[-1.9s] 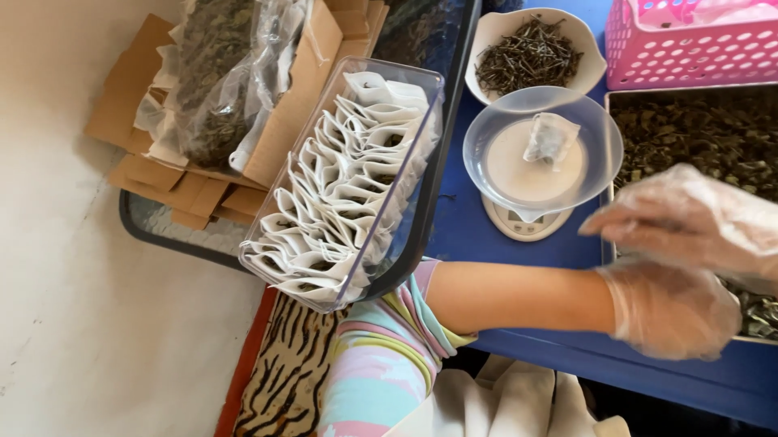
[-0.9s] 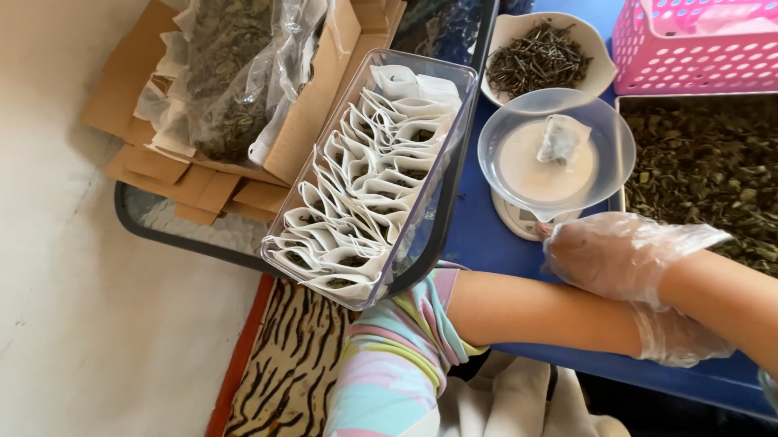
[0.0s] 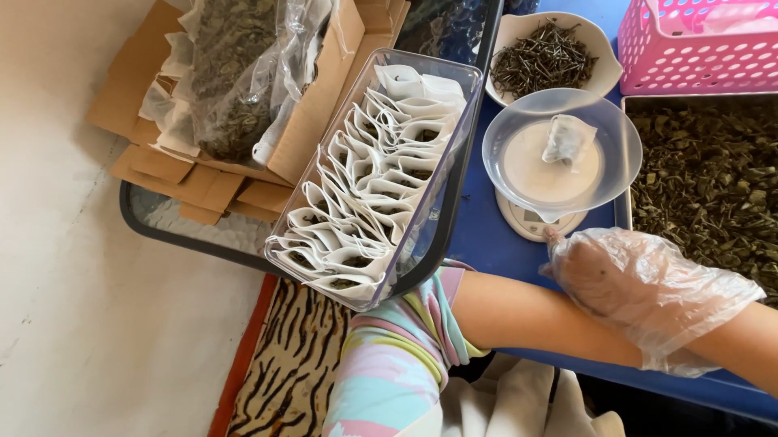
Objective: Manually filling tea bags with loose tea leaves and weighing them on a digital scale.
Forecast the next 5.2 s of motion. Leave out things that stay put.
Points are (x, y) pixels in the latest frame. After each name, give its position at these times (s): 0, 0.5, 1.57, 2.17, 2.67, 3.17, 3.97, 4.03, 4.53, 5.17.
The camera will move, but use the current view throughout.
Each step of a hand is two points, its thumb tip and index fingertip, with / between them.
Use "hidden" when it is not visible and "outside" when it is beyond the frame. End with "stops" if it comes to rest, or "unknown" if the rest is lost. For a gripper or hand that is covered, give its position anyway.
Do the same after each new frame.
filled white tea bag: (568, 141) (564, 144) (691, 84) (670, 227) (694, 314) (678, 274) (657, 238) (655, 239) (658, 239) (640, 146)
small tea leaf fragment: hidden hidden (533, 128) (533, 128) (533, 128) hidden hidden hidden (692, 225) hidden
left hand: (748, 341)/(743, 326) (733, 336)/(723, 336) (722, 331)/(702, 334) (685, 264)/(702, 227) (686, 325)/(708, 294) (673, 291)/(686, 261) (670, 258)/(680, 249) (669, 256)/(678, 251) (666, 259)/(676, 257) (682, 282)/(694, 222)
right hand: (680, 248)/(634, 207) (557, 174)/(570, 140) (703, 61)/(727, 58) (680, 257)/(684, 235) (600, 148)/(584, 125) (538, 133)/(554, 147) (706, 227)/(703, 218) (697, 229)/(696, 223) (715, 238)/(699, 212) (656, 129)/(642, 145)

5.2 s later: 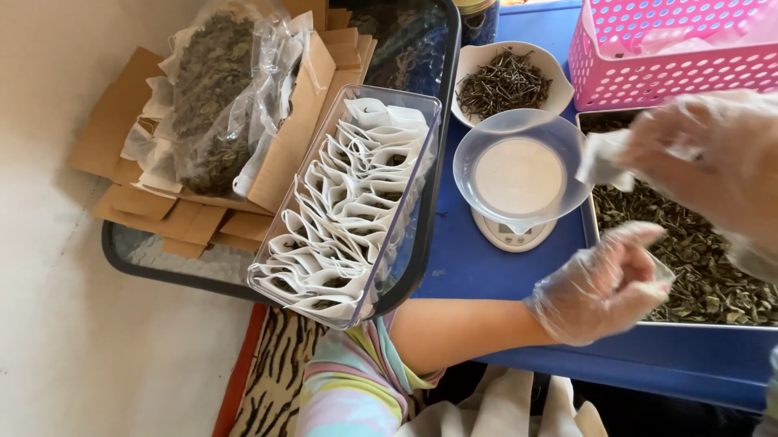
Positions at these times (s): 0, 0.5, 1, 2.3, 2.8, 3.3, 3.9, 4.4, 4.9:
filled white tea bag: (605, 160) (520, 181) (520, 181) (520, 181) (520, 181) (520, 181) (537, 166) (584, 157) (619, 151)
left hand: (659, 285)/(662, 228) (668, 330)/(695, 297) (669, 338)/(685, 322) (641, 326)/(685, 323) (640, 325)/(683, 322) (643, 323)/(682, 324) (630, 330)/(669, 322) (583, 315)/(617, 310) (601, 318)/(553, 310)
right hand: (617, 146)/(606, 161) (549, 161)/(558, 134) (623, 235)/(654, 221) (626, 224)/(655, 236) (624, 221)/(639, 212) (550, 186)/(565, 166) (538, 149)/(526, 177) unknown

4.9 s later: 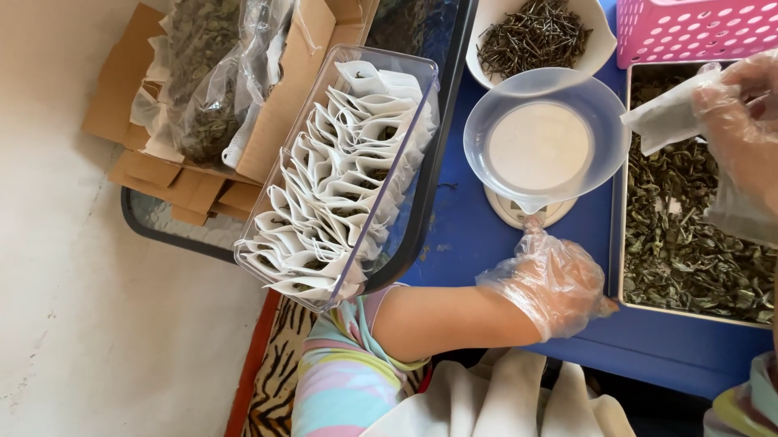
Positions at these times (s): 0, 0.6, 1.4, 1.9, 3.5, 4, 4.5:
filled white tea bag: (669, 115) (582, 146) (562, 155) stops
left hand: (614, 308)/(564, 295) (591, 321)/(601, 293) (599, 330)/(604, 302) (605, 336)/(606, 309) (625, 346)/(622, 320) (622, 324)/(617, 296) (639, 343)/(628, 313)
right hand: (713, 91)/(720, 85) (636, 115)/(622, 142) (642, 125)/(628, 120) (649, 125)/(630, 124) outside unknown

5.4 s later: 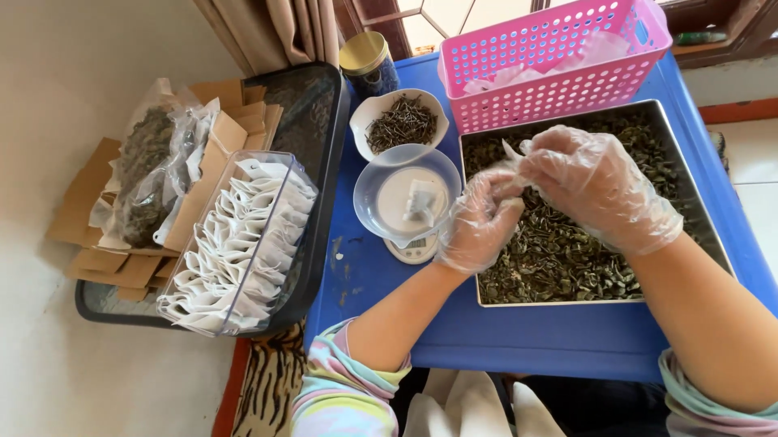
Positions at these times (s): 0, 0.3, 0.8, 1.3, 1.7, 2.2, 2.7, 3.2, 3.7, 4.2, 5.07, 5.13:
flat empty white tea bag with string: (513, 158) (494, 180) (496, 168) (478, 181) stops
white drawstring tea bag: (515, 168) (504, 191) (519, 177) (503, 196) (501, 187) (507, 205) (505, 204) (502, 206) (505, 216) (510, 225) stops
left hand: (521, 202)/(518, 181) (503, 196)/(506, 186) (504, 212)/(493, 205) (502, 216)/(502, 196) (497, 212)/(507, 206) (509, 221)/(513, 211) (505, 216)/(504, 220) (498, 216)/(500, 218) (496, 216)/(497, 218) (503, 229)/(508, 230) (515, 235)/(518, 207) (504, 237)/(511, 217)
right hand: (534, 165)/(529, 168) (513, 173)/(511, 165) (537, 184)/(537, 190) (501, 206)/(495, 196) (495, 201)/(500, 205) (506, 203)/(510, 218) (509, 202)/(513, 204) (517, 206)/(519, 201) (514, 224)/(490, 207) (514, 222)/(486, 201) (513, 226)/(500, 225) (516, 229)/(499, 227)

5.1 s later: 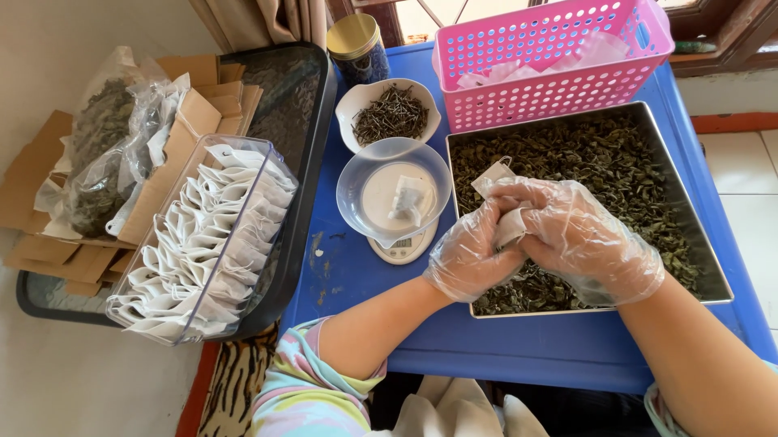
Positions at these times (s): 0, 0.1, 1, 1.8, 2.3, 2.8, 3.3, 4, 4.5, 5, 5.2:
white drawstring tea bag: (511, 227) (510, 224) (512, 233) (498, 221) (504, 234) (514, 234) (507, 214) (503, 223) (502, 239) (511, 243) (510, 244)
pinch of dried tea leaves: hidden hidden hidden (540, 201) (536, 193) (522, 208) (527, 191) hidden hidden hidden hidden
left hand: (524, 238)/(529, 208) (511, 239)/(518, 218) (515, 226)/(499, 242) (527, 240)/(528, 218) (535, 234)/(488, 252) (517, 227)/(522, 218) (501, 220)/(520, 214) (507, 234)/(521, 215) (512, 240)/(525, 219) (521, 249)/(519, 242) (517, 247)/(519, 238)
right hand: (519, 227)/(505, 225) (522, 230)/(504, 227) (553, 213)/(542, 200) (522, 209)/(520, 198) (570, 239)/(544, 199) (531, 216)/(522, 206) (539, 191)/(532, 190) (510, 224)/(503, 220) (517, 229)/(500, 236) (527, 236)/(518, 239) (532, 239)/(510, 239)

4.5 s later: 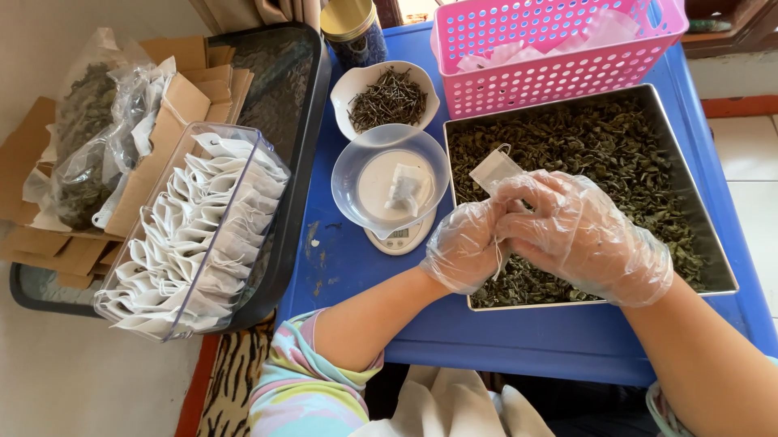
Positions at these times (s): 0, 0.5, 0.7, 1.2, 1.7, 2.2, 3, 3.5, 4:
white drawstring tea bag: (500, 233) (509, 237) (508, 238) (505, 241) (503, 232) (513, 195) (503, 209) (511, 227) (514, 221)
left hand: (510, 233)/(525, 211) (520, 244)/(518, 236) (515, 241)/(518, 232) (521, 243)/(528, 205) (503, 236)/(521, 192) (500, 210)/(503, 202) (492, 238)/(488, 199) (507, 216)/(509, 216) (507, 204)/(505, 210)
right hand: (515, 223)/(497, 230) (526, 231)/(517, 234) (531, 233)/(508, 234) (527, 238)/(503, 236) (504, 209)/(498, 209) (520, 192)/(532, 196) (507, 225)/(496, 216) (508, 247)/(516, 252) (513, 228)/(475, 186)

